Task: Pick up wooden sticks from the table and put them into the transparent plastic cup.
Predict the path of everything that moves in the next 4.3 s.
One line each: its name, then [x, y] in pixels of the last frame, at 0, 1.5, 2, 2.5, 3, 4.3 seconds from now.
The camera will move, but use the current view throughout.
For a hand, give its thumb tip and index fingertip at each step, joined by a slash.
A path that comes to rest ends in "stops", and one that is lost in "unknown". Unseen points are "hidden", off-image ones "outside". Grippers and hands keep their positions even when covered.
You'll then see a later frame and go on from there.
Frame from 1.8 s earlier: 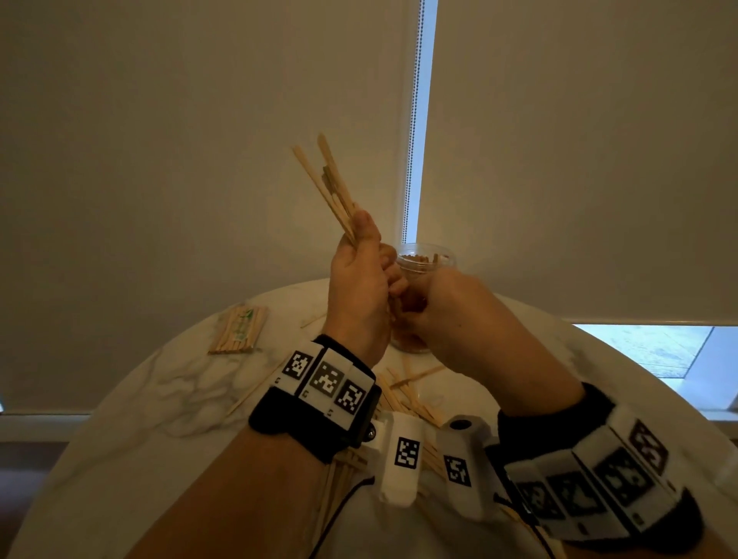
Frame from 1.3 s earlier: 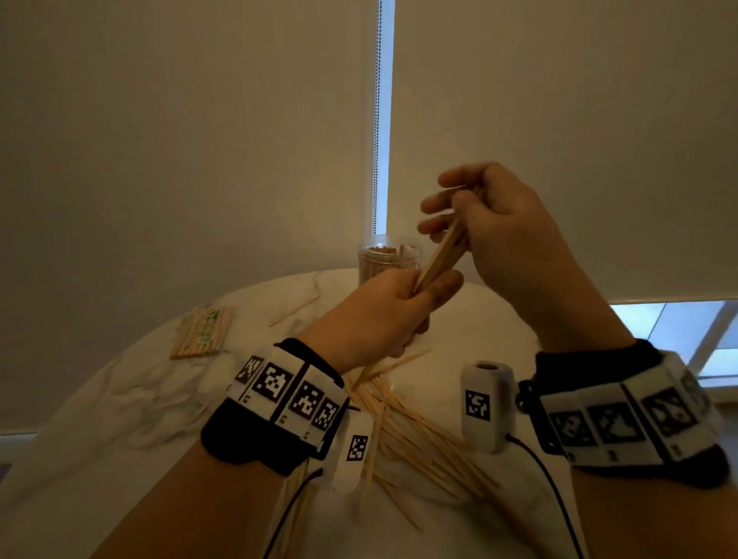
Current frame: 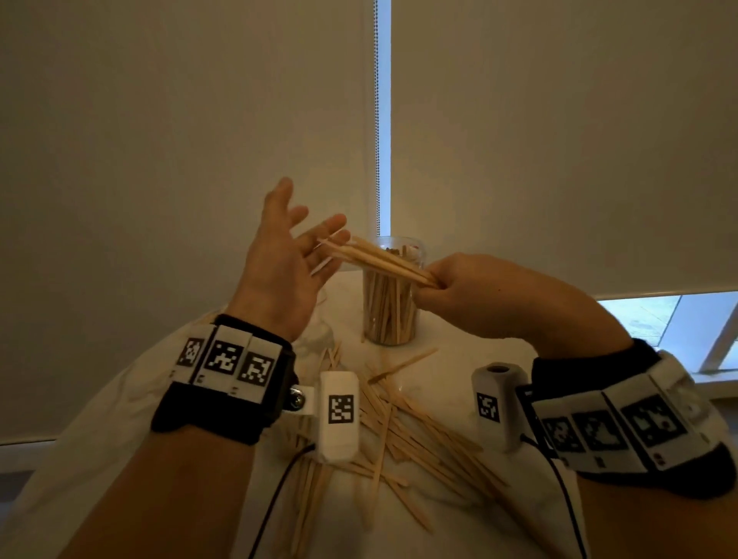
bundle of wooden sticks: [390, 264] [399, 271] [392, 273] [427, 219] [402, 254] hidden
left hand: [294, 182]/[318, 207] [384, 231]/[384, 276] [351, 238]/[378, 262] [429, 256]/[355, 234] [416, 285]/[366, 250] [343, 309]/[325, 289]
right hand: [411, 287]/[426, 310] [424, 222]/[434, 271] [425, 233]/[444, 280] [429, 186]/[451, 203] [397, 226]/[411, 230] [417, 323]/[433, 339]

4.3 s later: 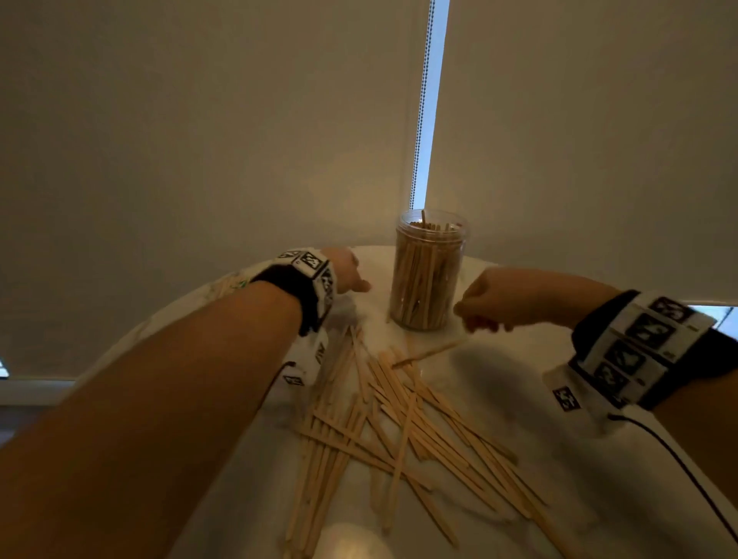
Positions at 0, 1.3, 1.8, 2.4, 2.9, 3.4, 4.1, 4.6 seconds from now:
bundle of wooden sticks: hidden hidden hidden [492, 437] [526, 374] [376, 356] [346, 339] [379, 399]
left hand: [370, 285]/[351, 262] [356, 299]/[337, 292] [343, 331]/[348, 320] [343, 359]/[341, 325] [395, 288]/[387, 324] [363, 286]/[387, 326] [374, 283]/[376, 345] [452, 414]/[412, 422]
right hand: [453, 310]/[468, 329] [448, 426]/[437, 380] [480, 479]/[490, 421] [523, 445]/[527, 456] [516, 374]/[512, 380] [398, 384]/[382, 372] [443, 300]/[431, 297] [484, 378]/[493, 391]

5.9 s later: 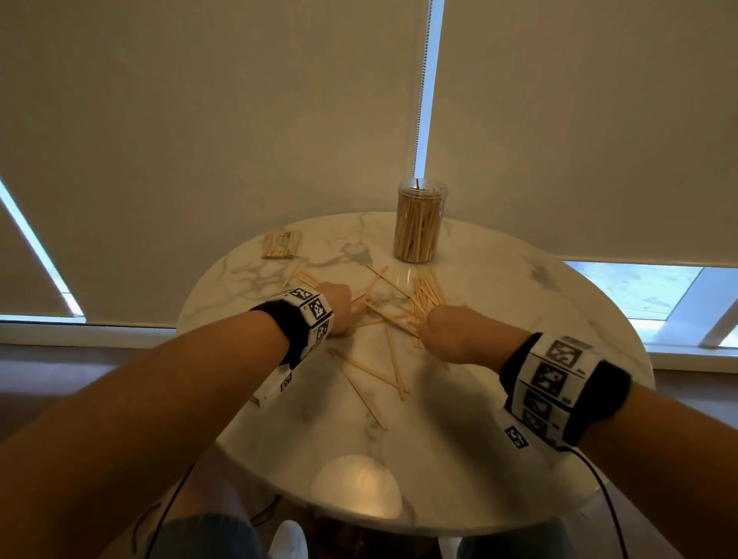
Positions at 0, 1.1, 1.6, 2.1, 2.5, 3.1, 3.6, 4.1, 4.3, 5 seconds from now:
bundle of wooden sticks: [352, 305] [352, 305] [353, 296] [408, 273] [396, 271] [429, 272] [377, 245] [385, 245] [389, 250] [402, 295]
left hand: [350, 328]/[339, 319] [347, 326]/[337, 324] [367, 292]/[373, 298] [410, 286]/[416, 295] [406, 260]/[412, 269] [457, 261]/[431, 296] [379, 199]/[384, 214] [395, 231]/[413, 242] [407, 238]/[411, 250] [423, 270]/[405, 301]
right hand: [417, 324]/[427, 345] [456, 330]/[460, 341] [447, 304]/[441, 312] [421, 274]/[409, 290] [410, 260]/[392, 264] [452, 171]/[442, 171] [392, 285]/[399, 265] [386, 280]/[389, 296] [396, 273]/[390, 296] [413, 301]/[423, 308]

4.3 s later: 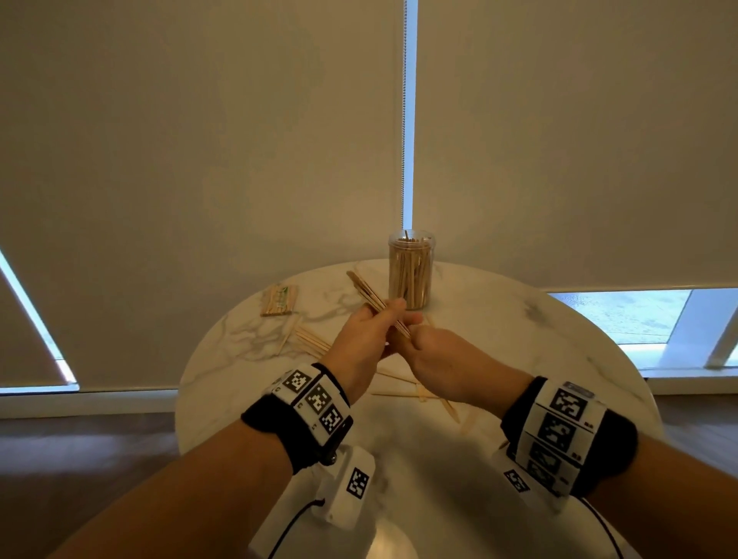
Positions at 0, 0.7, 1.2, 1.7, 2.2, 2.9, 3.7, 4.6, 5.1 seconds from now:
bundle of wooden sticks: [383, 308] [399, 350] [387, 329] [441, 215] [422, 234] [415, 246] [415, 244] hidden hidden
left hand: [399, 295]/[404, 305] [417, 325]/[403, 356] [389, 303]/[389, 321] [390, 258]/[383, 262] [424, 262]/[393, 236] [424, 262]/[394, 238] [424, 263]/[394, 239] [381, 279]/[354, 267] [331, 337]/[315, 333]
right hand: [392, 330]/[388, 352] [410, 355]/[421, 361] [397, 304]/[408, 336] [451, 195]/[467, 217] [413, 223]/[431, 216] [412, 226]/[415, 226] [409, 232]/[402, 230] [409, 241]/[417, 248] [396, 346]/[422, 341]

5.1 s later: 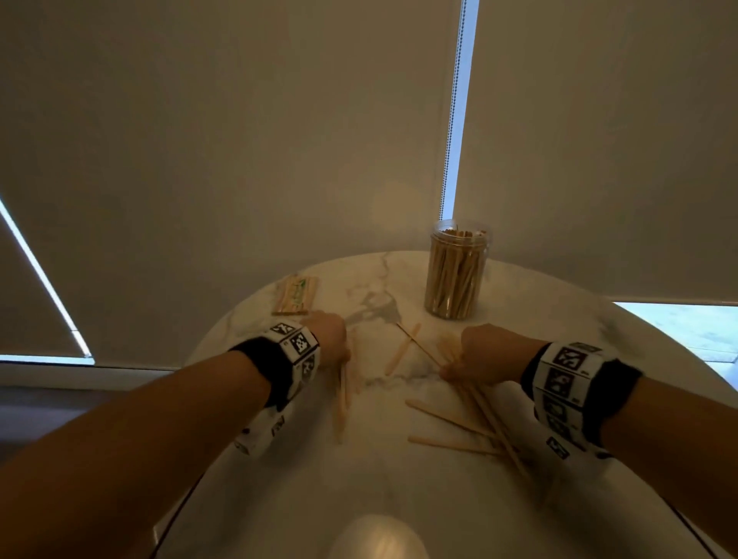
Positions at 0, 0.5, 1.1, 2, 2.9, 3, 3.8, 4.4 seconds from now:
bundle of wooden sticks: [464, 380] [455, 379] [464, 382] [436, 343] [383, 312] [387, 312] [436, 368] [423, 316]
left hand: [354, 351]/[335, 342] [370, 387]/[358, 378] [374, 378]/[368, 366] [451, 287]/[464, 308] [377, 244]/[386, 297] [386, 252]/[394, 305] [475, 330]/[471, 358] [427, 281]/[446, 303]
right hand: [438, 371]/[470, 365] [458, 387]/[465, 371] [481, 392]/[480, 392] [450, 341]/[434, 343] [406, 430]/[420, 409] [413, 409]/[415, 411] [437, 264]/[430, 280] [428, 363]/[442, 387]

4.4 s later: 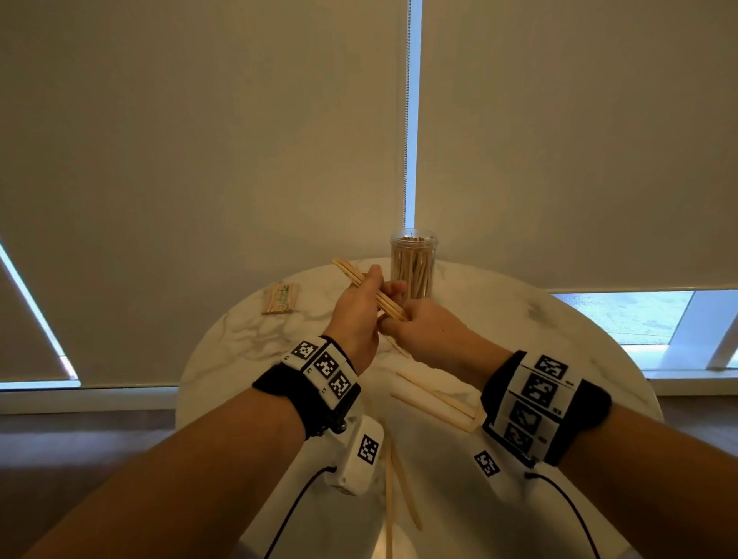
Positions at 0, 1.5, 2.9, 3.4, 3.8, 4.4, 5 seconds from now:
bundle of wooden sticks: [378, 296] [428, 256] [421, 238] [423, 239] [417, 247] hidden hidden
left hand: [378, 269]/[391, 284] [417, 246]/[431, 273] [429, 258]/[396, 236] stops
right hand: [380, 324]/[389, 338] [437, 223]/[440, 236] [418, 216]/[422, 212] [423, 218]/[421, 223] [422, 232]/[411, 239] [395, 231]/[400, 236] [421, 216]/[414, 221]

